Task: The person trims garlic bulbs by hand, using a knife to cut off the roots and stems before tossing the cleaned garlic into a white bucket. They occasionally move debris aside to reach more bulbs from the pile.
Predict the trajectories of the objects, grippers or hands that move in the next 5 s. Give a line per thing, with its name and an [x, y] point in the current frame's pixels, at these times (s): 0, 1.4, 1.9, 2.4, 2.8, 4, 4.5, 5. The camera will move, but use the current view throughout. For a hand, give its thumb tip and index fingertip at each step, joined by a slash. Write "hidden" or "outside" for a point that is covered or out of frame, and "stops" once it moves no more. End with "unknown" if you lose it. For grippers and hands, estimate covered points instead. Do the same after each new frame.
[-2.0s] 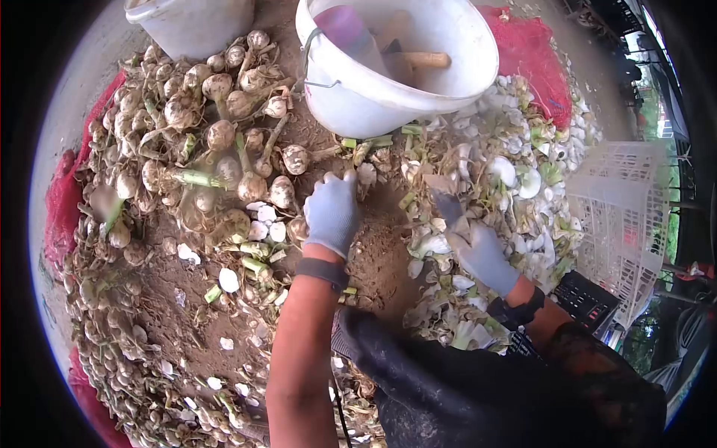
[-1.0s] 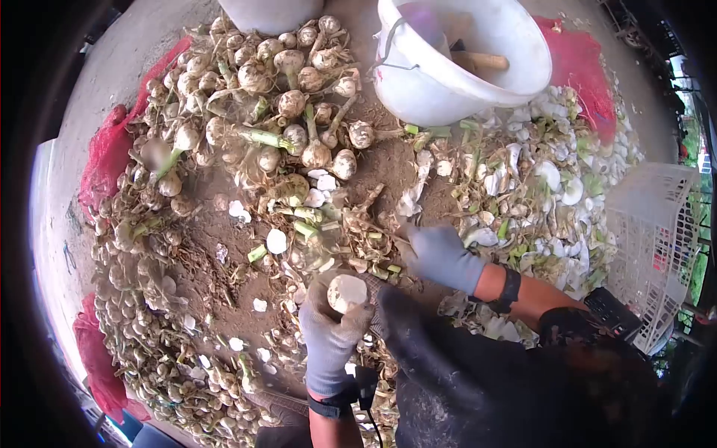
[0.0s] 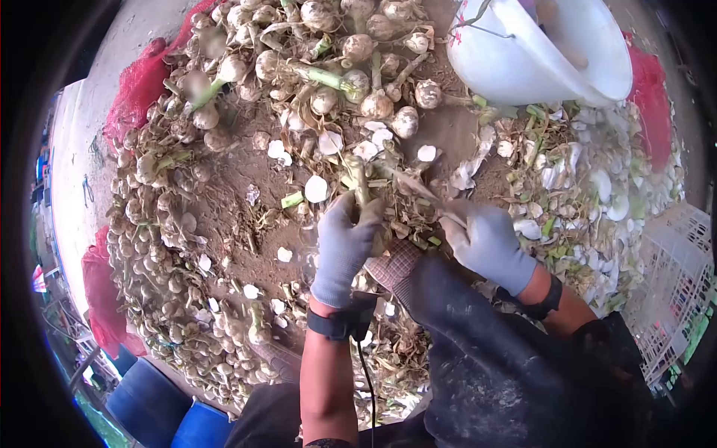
broad-bladed knife: [419, 189] [395, 195] [360, 282] [394, 188] [349, 150] [401, 179] [349, 212] [296, 262]
garlic bulb: [371, 230] [411, 235] [369, 256] [275, 281] hidden hidden hidden hidden
garlic bulb with green stalk: [355, 85] [355, 85] [355, 85] [355, 85] [355, 85] [251, 166] [301, 270] [323, 274]
left hand: [374, 200]/[371, 197] [398, 297]/[388, 253] [393, 284]/[356, 247] [294, 285]/[275, 277] [267, 277]/[253, 269] [261, 152]/[263, 156] [306, 280]/[290, 267] [330, 298]/[309, 269]
right hand: [447, 226]/[448, 215] [411, 251]/[406, 232] [401, 274]/[404, 264] [425, 209]/[425, 202] [394, 159]/[395, 143] [406, 203]/[416, 183] [374, 234]/[384, 227] [338, 275]/[336, 263]

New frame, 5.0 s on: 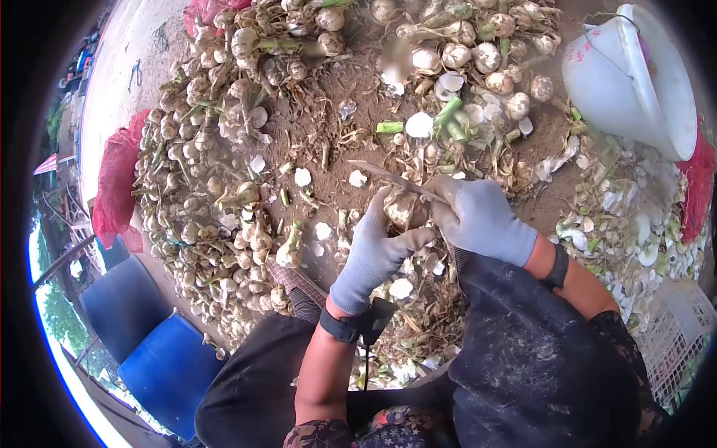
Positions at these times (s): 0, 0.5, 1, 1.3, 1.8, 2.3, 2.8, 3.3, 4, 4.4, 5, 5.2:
broad-bladed knife: [398, 180] [392, 229] [471, 141] [527, 140] [565, 149] [507, 150] [462, 186] [480, 150] [528, 151] [453, 158] [421, 161] [400, 186]
garlic bulb: [516, 106] [516, 106] [516, 106] [516, 106] [505, 128] [489, 156] [458, 170] [446, 177] hidden hidden hidden hidden
garlic bulb: hidden hidden hidden hidden hidden hidden hidden hidden [421, 76] [435, 200] [410, 197] [394, 199]
left hand: [423, 226]/[400, 194] [414, 238]/[398, 212] [290, 239]/[271, 225] [250, 292]/[238, 274] [514, 107]/[526, 93] [506, 176]/[487, 138] [485, 205]/[460, 170] [463, 178]/[447, 151] [432, 89]/[420, 58] [442, 208]/[440, 184] [431, 226]/[405, 176] [411, 219]/[390, 184]
right hand: [438, 206]/[438, 195] [424, 224]/[417, 205] [480, 171]/[480, 158] [537, 172]/[540, 167] [567, 181]/[571, 179] [526, 183]/[530, 176] [503, 190]/[509, 177] [506, 175]/[509, 166] [537, 188]/[540, 182] [488, 187]/[494, 175] [452, 200]/[453, 191] [447, 206]/[443, 195]

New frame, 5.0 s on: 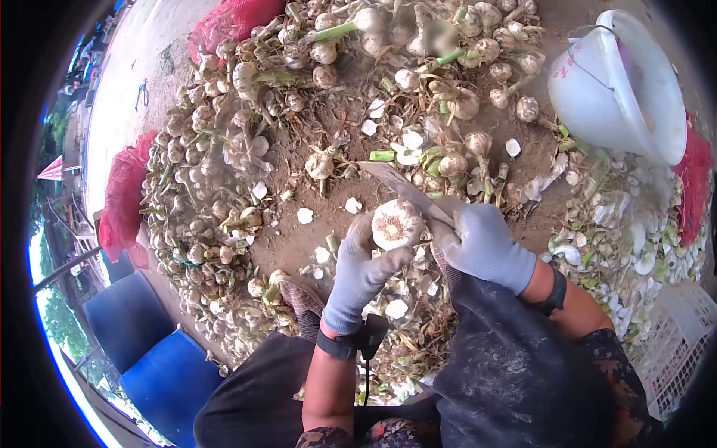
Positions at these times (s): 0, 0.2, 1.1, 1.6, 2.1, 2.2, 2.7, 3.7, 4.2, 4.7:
broad-bladed knife: [406, 190] [386, 214] [419, 208] [363, 215] [412, 179] [402, 187] [383, 252] [424, 202] [462, 169] [455, 198]
garlic bulb: [319, 166] [319, 166] [319, 166] [355, 188] [404, 219] [398, 220] [384, 231] hidden hidden hidden
garlic bulb: [453, 166] [453, 166] [453, 166] [453, 166] [453, 166] [453, 166] [453, 166] [419, 203] [447, 253] hidden
left hand: [413, 251]/[392, 204] [396, 244]/[380, 212] [242, 268]/[251, 253] [384, 212]/[371, 204] [403, 246]/[384, 214] [414, 248]/[390, 208] [407, 261]/[404, 235] [436, 222]/[423, 194] [456, 251]/[438, 219] [411, 206]/[414, 187]
right hand: [435, 226]/[436, 217] [430, 231]/[425, 221] [437, 216]/[431, 204] [409, 216]/[405, 202] [425, 224]/[421, 218] [429, 223]/[429, 213] [427, 235]/[425, 222] [459, 224]/[464, 212] [476, 203]/[478, 194] [467, 224]/[466, 217]

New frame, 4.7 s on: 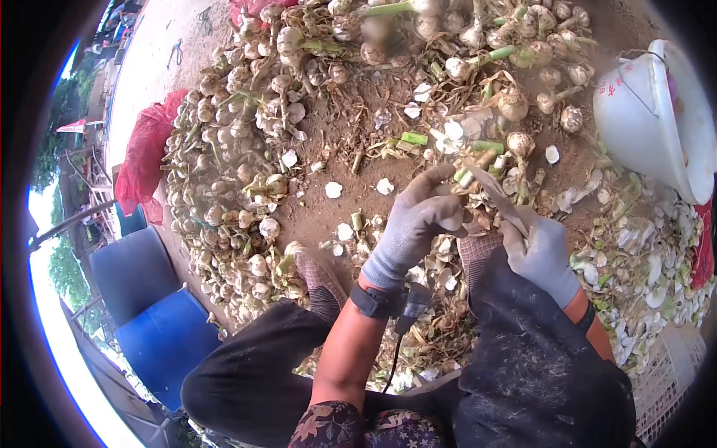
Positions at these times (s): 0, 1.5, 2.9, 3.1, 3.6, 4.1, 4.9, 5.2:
broad-bladed knife: [495, 195] [470, 217] [550, 193] [521, 181] [464, 215] [506, 186] [637, 196] [566, 162]
garlic bulb: [520, 143] [477, 205] hidden hidden hidden hidden hidden hidden
garlic bulb: [512, 105] [512, 105] [491, 176] [491, 175] [462, 201] [427, 263] hidden hidden
left hand: [453, 195]/[455, 176] [492, 235]/[485, 208] [523, 183]/[514, 172] [501, 193]/[502, 174] [489, 235]/[470, 193] [430, 275]/[453, 232] [559, 115]/[553, 95] [548, 169]/[541, 173]
right hand: [503, 224]/[503, 215] [509, 212]/[513, 205] [554, 205]/[557, 199] [530, 214]/[532, 214] [505, 233]/[513, 219] [500, 207]/[501, 196] [627, 219]/[630, 213] [584, 200]/[586, 191]

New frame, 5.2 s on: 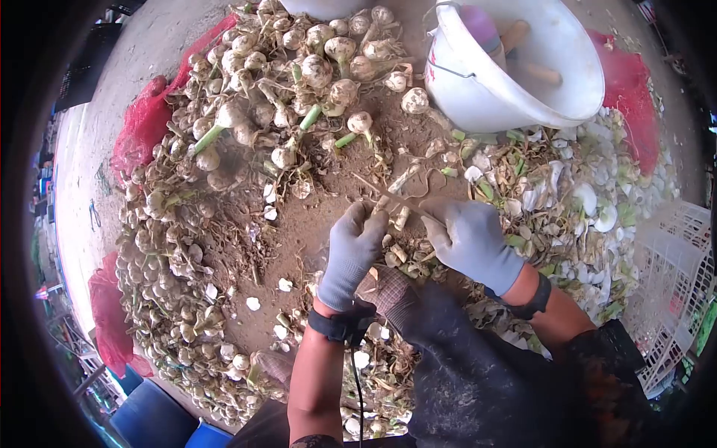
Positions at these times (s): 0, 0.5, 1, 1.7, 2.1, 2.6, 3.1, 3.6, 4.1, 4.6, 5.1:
broad-bladed knife: [392, 197] [373, 223] [363, 213] [388, 245] [395, 257] [431, 92] [427, 6] [311, 115] [443, 109] [270, 186] [226, 243]
white bucket holding tools: [513, 65] [513, 65] [513, 65] [513, 65] [513, 65] [515, 48] [523, 18] stops
small garlic bulb: [371, 224] [366, 235] [362, 248] [236, 371] hidden hidden hidden hidden hidden hidden hidden
garlic bulb: hidden hidden hidden hidden hidden hidden hidden hidden [237, 260] [237, 269] [237, 277]
left hand: [383, 212]/[383, 216] [345, 253]/[337, 253] [358, 264]/[343, 246] [245, 356]/[249, 349] [410, 400]/[416, 388] [430, 393]/[439, 392] [423, 360]/[423, 349] unknown
right hand: [431, 220]/[430, 210] [391, 250]/[391, 240] [379, 256]/[379, 248] [413, 266]/[419, 260] [426, 290]/[437, 275] [447, 131]/[458, 126] [436, 26]/[446, 28] [333, 138]/[337, 135] [440, 129]/[453, 127] [289, 208]/[297, 195] [249, 262]/[253, 258]

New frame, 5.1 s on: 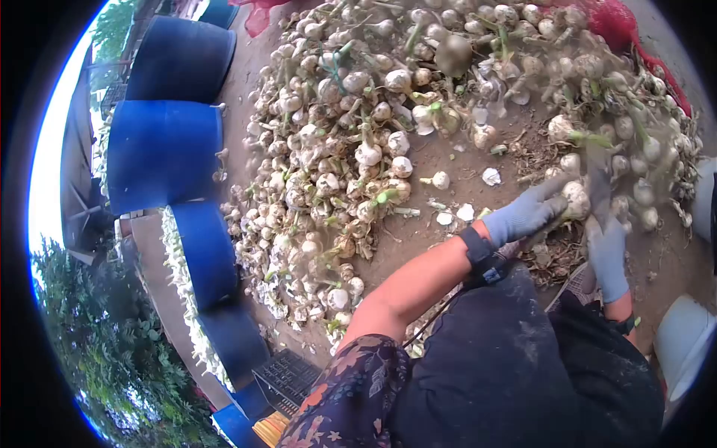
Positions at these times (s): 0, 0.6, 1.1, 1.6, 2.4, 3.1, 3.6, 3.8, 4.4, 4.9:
broad-bladed knife: [599, 185] [541, 201] [563, 178] [567, 175] [551, 178] [566, 179] [550, 196] [581, 175] [638, 196] [590, 185]
garlic bulb: [574, 199] [532, 188] [541, 182] [401, 137] hidden hidden hidden hidden hidden hidden
garlic bulb: hidden hidden hidden hidden [539, 178] [536, 184] [493, 162] hidden hidden hidden
left hand: [567, 208]/[571, 179] [530, 214]/[537, 203] [555, 201]/[540, 159] [416, 161]/[415, 142] [545, 190]/[546, 180] [544, 209]/[537, 172] [511, 169]/[505, 152] [475, 132]/[471, 111] [394, 221]/[398, 193] [575, 199]/[569, 172]
right hand: [591, 216]/[587, 213] [571, 221]/[576, 220] [565, 213]/[564, 207] [569, 209]/[570, 205] [562, 215]/[565, 207] [569, 211]/[571, 209] [560, 221]/[562, 219] [581, 205]/[583, 203] [624, 222]/[627, 220] [598, 217]/[600, 213]

